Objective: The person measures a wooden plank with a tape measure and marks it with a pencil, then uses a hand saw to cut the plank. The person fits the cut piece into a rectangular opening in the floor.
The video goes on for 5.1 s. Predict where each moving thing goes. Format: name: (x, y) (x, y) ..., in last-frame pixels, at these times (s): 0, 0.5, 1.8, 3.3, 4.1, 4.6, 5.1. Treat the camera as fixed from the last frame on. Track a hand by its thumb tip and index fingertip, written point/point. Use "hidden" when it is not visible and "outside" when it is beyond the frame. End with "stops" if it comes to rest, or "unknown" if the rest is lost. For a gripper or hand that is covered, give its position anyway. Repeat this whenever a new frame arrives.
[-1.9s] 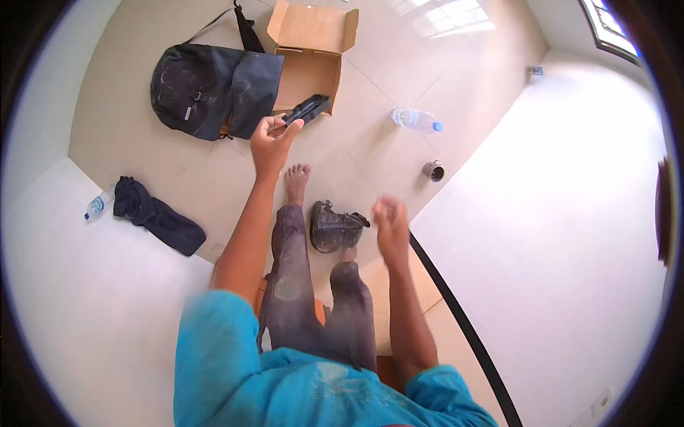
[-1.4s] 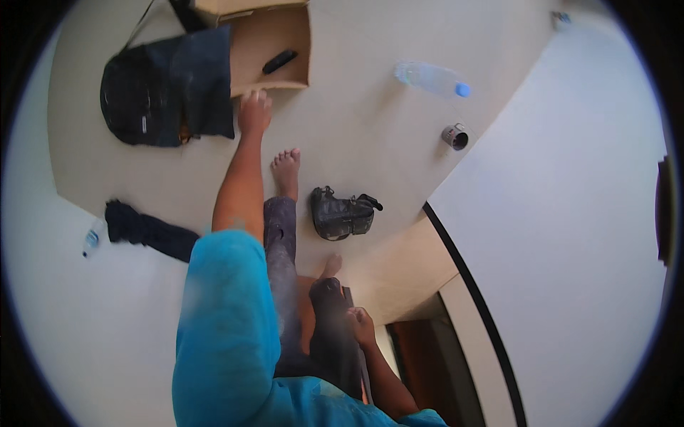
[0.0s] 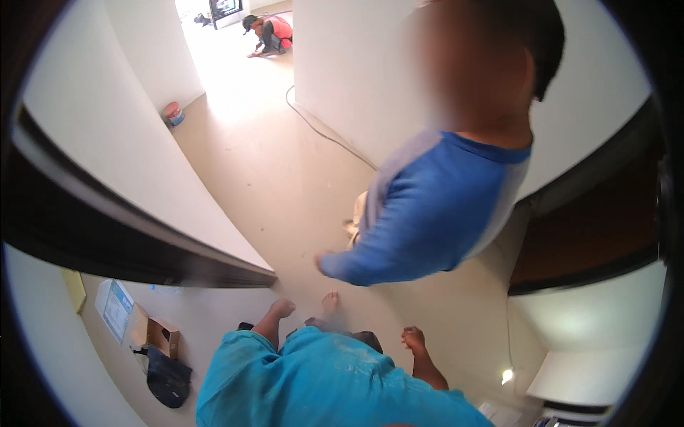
left hand: (297, 307)/(295, 307) (311, 262)/(312, 260) (224, 157)/(225, 160) (199, 76)/(200, 78) (197, 69)/(198, 70) (176, 76)/(177, 78) (161, 63)/(163, 65)
right hand: (400, 333)/(402, 331) (407, 290)/(408, 288) (310, 116)/(313, 118) (236, 48)/(236, 51) (220, 45)/(221, 46) (218, 54)/(219, 56) (210, 53)/(212, 56)

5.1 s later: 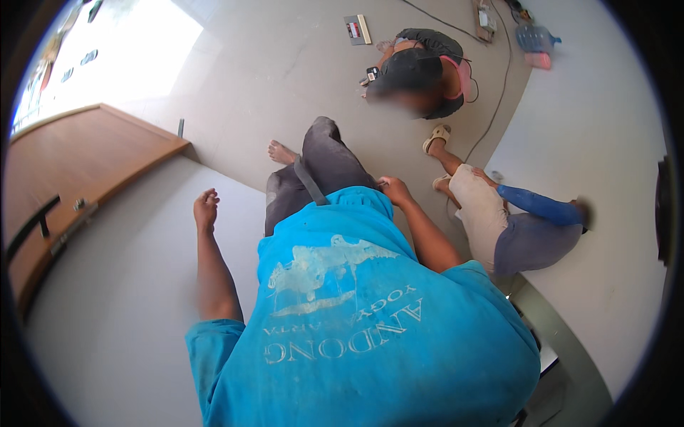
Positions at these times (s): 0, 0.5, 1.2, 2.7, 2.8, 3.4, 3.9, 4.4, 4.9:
left hand: (216, 200)/(218, 196) (198, 176)/(201, 173) (147, 105)/(152, 104) (119, 51)/(124, 50) (121, 39)/(126, 38) (126, 38)/(131, 37) (114, 63)/(119, 62) (111, 58)/(116, 58) unknown
right hand: (377, 190)/(376, 187) (304, 150)/(305, 148) (268, 156)/(270, 158) (201, 73)/(204, 77) (194, 72)/(200, 78) (184, 72)/(188, 74) (184, 86)/(186, 88) (177, 83)/(181, 87) (169, 77)/(174, 80)

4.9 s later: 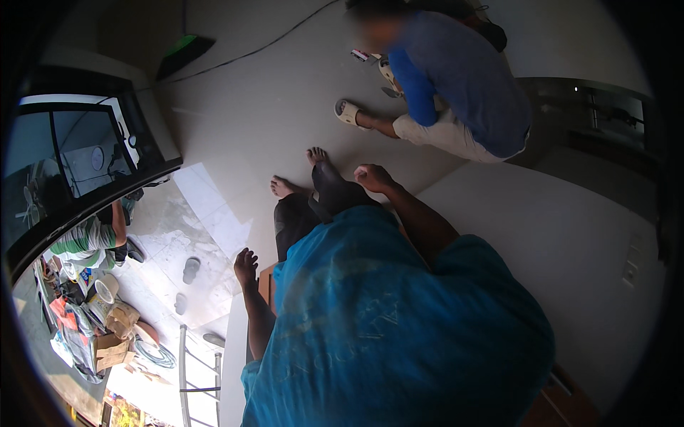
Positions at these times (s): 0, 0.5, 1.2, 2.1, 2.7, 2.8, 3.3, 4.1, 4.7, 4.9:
right hand: (355, 178)/(356, 175) (349, 182)/(349, 180) (344, 183)/(344, 180) (336, 180)/(336, 176) (318, 163)/(317, 160) (318, 162)/(318, 160) (313, 161)/(313, 160) (289, 197)/(290, 193) (206, 208)/(208, 203) (177, 225)/(179, 220)

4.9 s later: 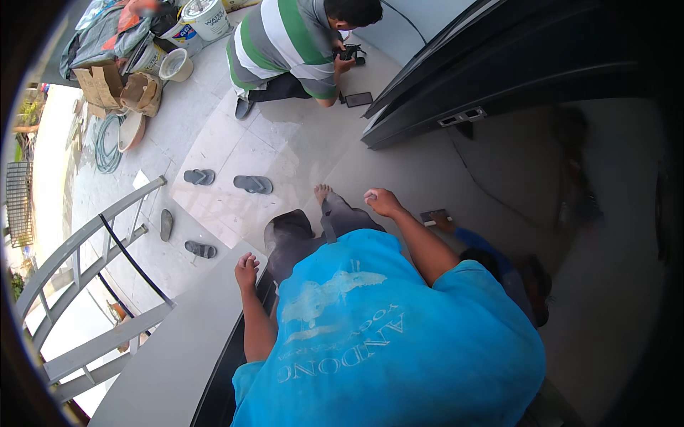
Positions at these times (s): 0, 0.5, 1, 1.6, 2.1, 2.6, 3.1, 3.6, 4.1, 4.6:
left hand: (251, 257)/(250, 252) (219, 207)/(219, 203) (186, 113)/(189, 111) (231, 147)/(237, 143) (228, 134)/(232, 133) (221, 146)/(224, 144) (224, 141)/(227, 140) (206, 164)/(209, 164) (181, 212)/(185, 211) (183, 233)/(188, 231)
right hand: (367, 202)/(366, 199) (349, 203)/(350, 200) (303, 222)/(303, 219) (309, 226)/(309, 222) (305, 223)/(306, 219) (311, 225)/(310, 222) (308, 219)/(307, 216) (307, 213)/(307, 212) (270, 161)/(273, 162) (211, 136)/(215, 135)

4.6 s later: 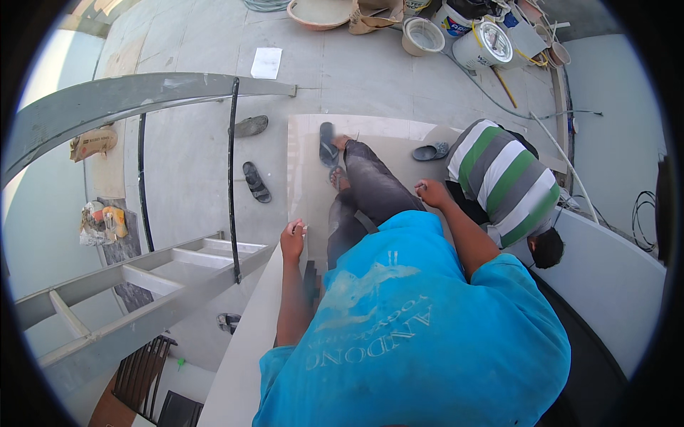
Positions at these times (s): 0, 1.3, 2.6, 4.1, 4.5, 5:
grey flip-flop: (328, 144) hidden (313, 134) (365, 107) hidden hidden
left hand: (300, 224)/(301, 220) (302, 247)/(302, 246) (309, 164)/(304, 157) (261, 122)/(264, 126) (265, 93)/(269, 100) (270, 81)/(270, 90)
right hand: (417, 191)/(416, 189) (389, 174)/(389, 175) (371, 138)/(375, 137) (379, 94)/(383, 95) (398, 41)/(399, 42) outside

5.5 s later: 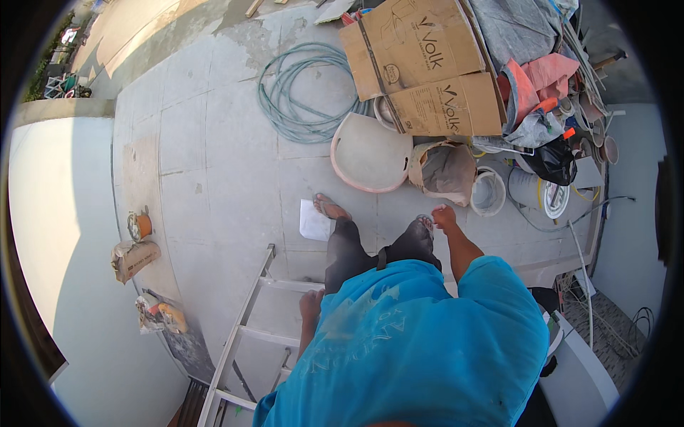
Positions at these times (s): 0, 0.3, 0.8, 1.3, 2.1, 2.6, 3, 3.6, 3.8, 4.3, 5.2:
left hand: (320, 289)/(319, 294) (229, 237)/(232, 238) (198, 200)/(201, 196) (170, 102)/(171, 106) (194, 24)/(200, 25) outside outside outside outside outside outside
right hand: (433, 213)/(434, 212) (369, 192)/(372, 188) (265, 111)/(271, 108) (234, 55)/(248, 59) outside outside outside outside outside outside outside

